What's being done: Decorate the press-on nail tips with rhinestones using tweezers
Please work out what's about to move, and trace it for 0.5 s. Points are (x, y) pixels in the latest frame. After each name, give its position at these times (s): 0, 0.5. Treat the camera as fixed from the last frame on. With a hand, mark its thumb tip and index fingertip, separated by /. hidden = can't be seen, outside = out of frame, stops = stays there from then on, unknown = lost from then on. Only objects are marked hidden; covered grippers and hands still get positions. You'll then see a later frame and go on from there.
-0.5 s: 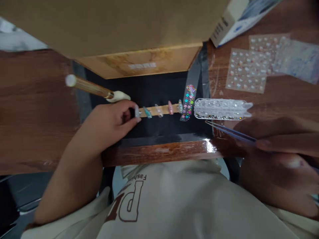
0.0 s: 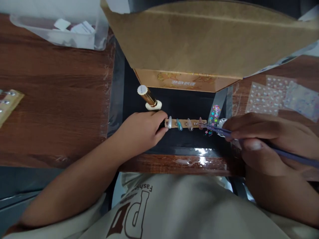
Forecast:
left hand: (163, 128)/(163, 123) (168, 132)/(165, 113)

